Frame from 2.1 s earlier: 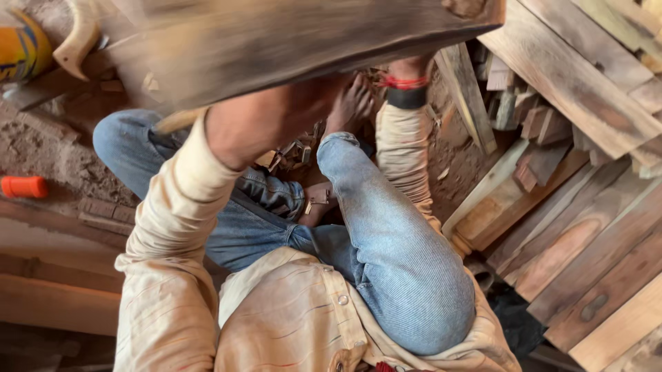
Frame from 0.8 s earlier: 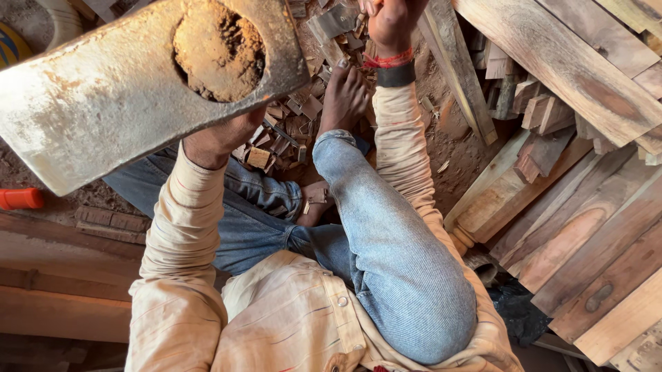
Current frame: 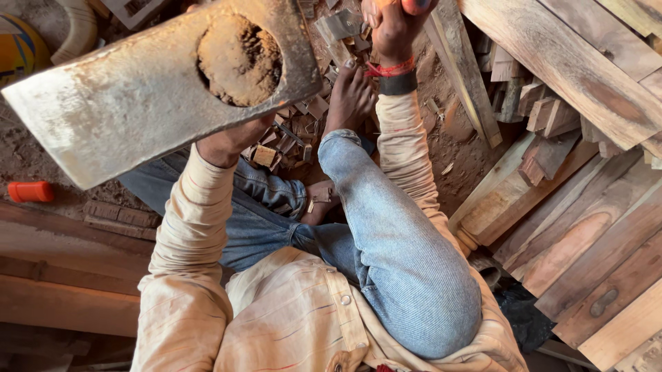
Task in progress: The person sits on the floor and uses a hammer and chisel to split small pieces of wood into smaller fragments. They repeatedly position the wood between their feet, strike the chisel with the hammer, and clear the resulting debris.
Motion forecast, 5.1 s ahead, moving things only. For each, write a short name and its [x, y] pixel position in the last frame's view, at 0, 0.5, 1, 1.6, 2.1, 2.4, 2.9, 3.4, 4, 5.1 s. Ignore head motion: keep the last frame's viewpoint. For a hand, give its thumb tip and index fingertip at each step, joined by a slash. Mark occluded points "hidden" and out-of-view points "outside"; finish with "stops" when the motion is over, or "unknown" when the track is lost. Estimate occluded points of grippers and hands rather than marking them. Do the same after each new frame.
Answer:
adze-style hammer with wooden handle: [171, 88] [343, 41] outside outside outside outside [231, 88] [269, 71] outside [145, 40]
chisel with orange handle: hidden hidden hidden hidden outside outside [436, 4] outside hidden [404, 6]
left hand: [270, 89]/[279, 68] [328, 58]/[337, 25] [339, 27]/outside outside outside outside [330, 83]/[332, 17] [377, 33]/outside [373, 15]/outside [267, 46]/outside

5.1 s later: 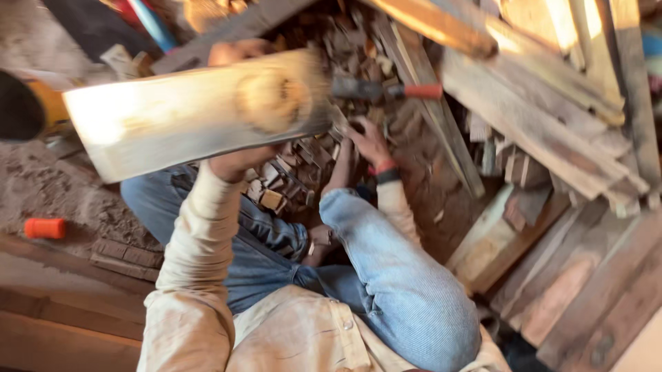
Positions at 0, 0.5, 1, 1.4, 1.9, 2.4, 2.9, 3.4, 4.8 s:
adze-style hammer with wooden handle: [202, 114] [153, 131] [167, 120] [186, 93] [115, 120] [114, 118] [105, 113] [106, 132] [164, 116]
long pale wood strip: [341, 124] [348, 118] [349, 112] [468, 137] [453, 143] [413, 148] [639, 132] [601, 77] [601, 77]
tapered brown wood strip: [429, 21] [429, 21] [429, 21] [429, 21] [429, 21] [427, 16] [426, 12] [425, 9] [375, 149]
left hand: [291, 119]/[267, 64] [248, 119]/[212, 66] [269, 109]/[245, 66] [273, 102]/[262, 73] [236, 95]/[221, 75] [228, 104]/[212, 88] [219, 89]/[157, 54] [232, 96]/[223, 100] [268, 104]/[280, 81]
right hand: [341, 129]/[349, 116] [332, 139]/[354, 120] [332, 130]/[358, 114] [458, 106]/[493, 101] [472, 151]/[495, 152] [332, 154]/[337, 145] [342, 142]/[349, 133] [381, 10]/outside [397, 191]/[394, 162]

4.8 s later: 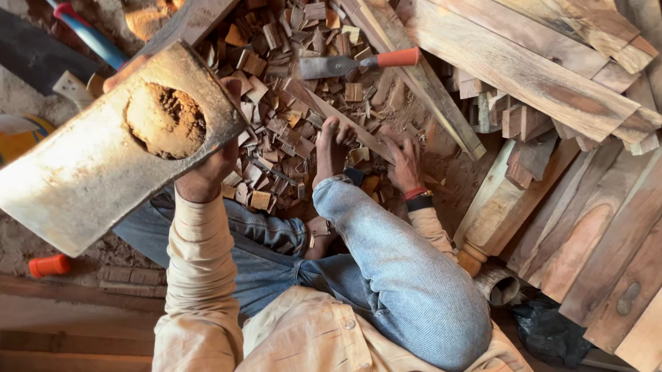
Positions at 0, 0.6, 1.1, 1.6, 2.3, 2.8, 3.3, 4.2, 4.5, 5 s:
adze-style hammer with wooden handle: [114, 145] [98, 231] [80, 251] [96, 251] [91, 208] [271, 56] [203, 94] outside [240, 59] [236, 128]
chisel with orange handle: [360, 63] [360, 63] [370, 42] [342, 65] [317, 69] [307, 73] [298, 77] hidden hidden [386, 16]
tapered brown wood strip: [357, 129] [406, 182] stops
left hand: [227, 107]/[229, 81] [184, 152]/[117, 131] [184, 163]/[114, 158] [197, 150]/[133, 155] [216, 118]/[203, 116] [240, 112]/[234, 103] [231, 104]/[229, 89] [312, 106]/[300, 57] [302, 93]/[305, 74] [295, 141]/[282, 107]
right hand: [393, 164]/[385, 135] [386, 45]/[381, 55] [374, 38]/[383, 24] [342, 47]/[350, 51] [298, 61]/[308, 63] [282, 63]/[292, 68] [279, 77]/[293, 77] [299, 78]/[306, 65] [329, 112]/[338, 97] [332, 98]/[343, 90]

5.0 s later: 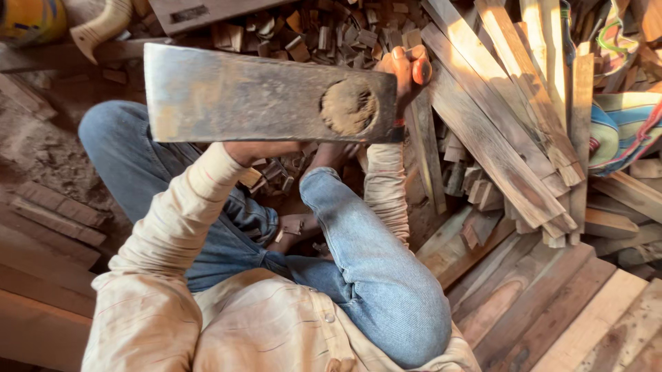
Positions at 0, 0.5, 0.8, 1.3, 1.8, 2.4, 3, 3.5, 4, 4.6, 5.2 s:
adze-style hammer with wooden handle: [269, 95] [226, 114] [227, 103] [249, 103] [254, 40] outside outside [283, 9] [127, 36] [144, 88] [133, 76]
chisel with orange handle: [412, 70] [413, 67] [416, 63] [412, 67] [362, 90] [346, 80] [335, 81] [293, 99] [379, 82] [373, 89] [359, 90]
left hand: [314, 131]/[323, 95] [285, 154]/[282, 85] [291, 148]/[289, 81] [292, 144]/[300, 105] [335, 112]/[342, 89] [311, 103]/[320, 56] [320, 74]/[332, 55] [313, 100]/[300, 86] [265, 61]/[256, 28] [283, 72]/[254, 69] [289, 79]/[272, 62]
right hand: [340, 115]/[352, 112] [400, 47]/[404, 63] [404, 45]/[408, 62] [358, 80]/[368, 81] [335, 63]/[352, 49] [321, 67]/[328, 70] [310, 74]/[320, 77] [287, 81]/[290, 77] [382, 65]/[375, 73] [372, 77]/[380, 75] [349, 76]/[358, 78]

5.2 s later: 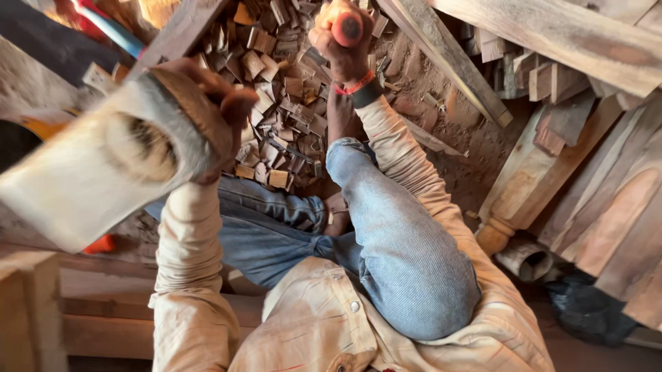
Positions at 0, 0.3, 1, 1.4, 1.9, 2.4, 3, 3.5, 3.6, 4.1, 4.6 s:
adze-style hammer with wooden handle: [109, 160] [100, 106] [290, 45] [158, 91] [151, 93] [94, 128] [135, 122] [330, 56] [347, 40] [344, 55] [330, 55]
chisel with orange handle: [336, 39] [325, 39] [321, 49] [318, 55] [343, 42] [363, 47] [361, 49] hidden hidden hidden hidden
left hand: [235, 84]/[211, 78] [235, 74]/[227, 67] [252, 82]/[249, 70] [272, 81]/[252, 74] [246, 75]/[259, 57] [220, 74]/[207, 74] [248, 95]/[246, 74] [315, 76]/[311, 51] [317, 65]/[312, 44] [308, 73]/[315, 25] [298, 75]/[305, 29]
right hand: [318, 31]/[328, 28] [297, 36]/[307, 35] [294, 39]/[301, 40] [296, 41]/[301, 44] [334, 19]/[335, 27] [367, 25]/[374, 34] [362, 32]/[368, 39] [333, 34]/[339, 39] [329, 32]/[336, 37] [319, 39]/[327, 44] [300, 35]/[310, 38]

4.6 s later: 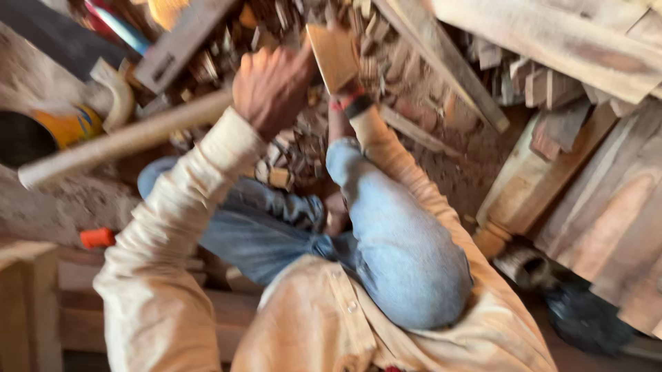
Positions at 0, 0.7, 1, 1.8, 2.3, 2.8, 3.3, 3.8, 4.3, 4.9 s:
adze-style hammer with wooden handle: [333, 57] [270, 73] [185, 89] [107, 156] [109, 188] [128, 187] [143, 197] [162, 205] [166, 211] [190, 200]
chisel with orange handle: hidden [419, 24] [329, 72] [340, 67] [342, 56] [346, 40] [358, 38] [358, 37] [358, 37] [345, 41]
left hand: [301, 76]/[310, 31] [302, 91]/[290, 39] [281, 95]/[228, 26] [181, 120]/[103, 76] [180, 136]/[109, 99] [220, 145]/[162, 101] [228, 146]/[176, 109] [250, 142]/[210, 104] [250, 148]/[216, 112] [260, 137]/[233, 99]
right hand: [304, 38]/[315, 41] outside/[392, 6] [325, 83]/[335, 70] [329, 78]/[341, 74] [333, 52]/[349, 56] [342, 22]/[355, 7] [373, 11]/[375, 31] unknown

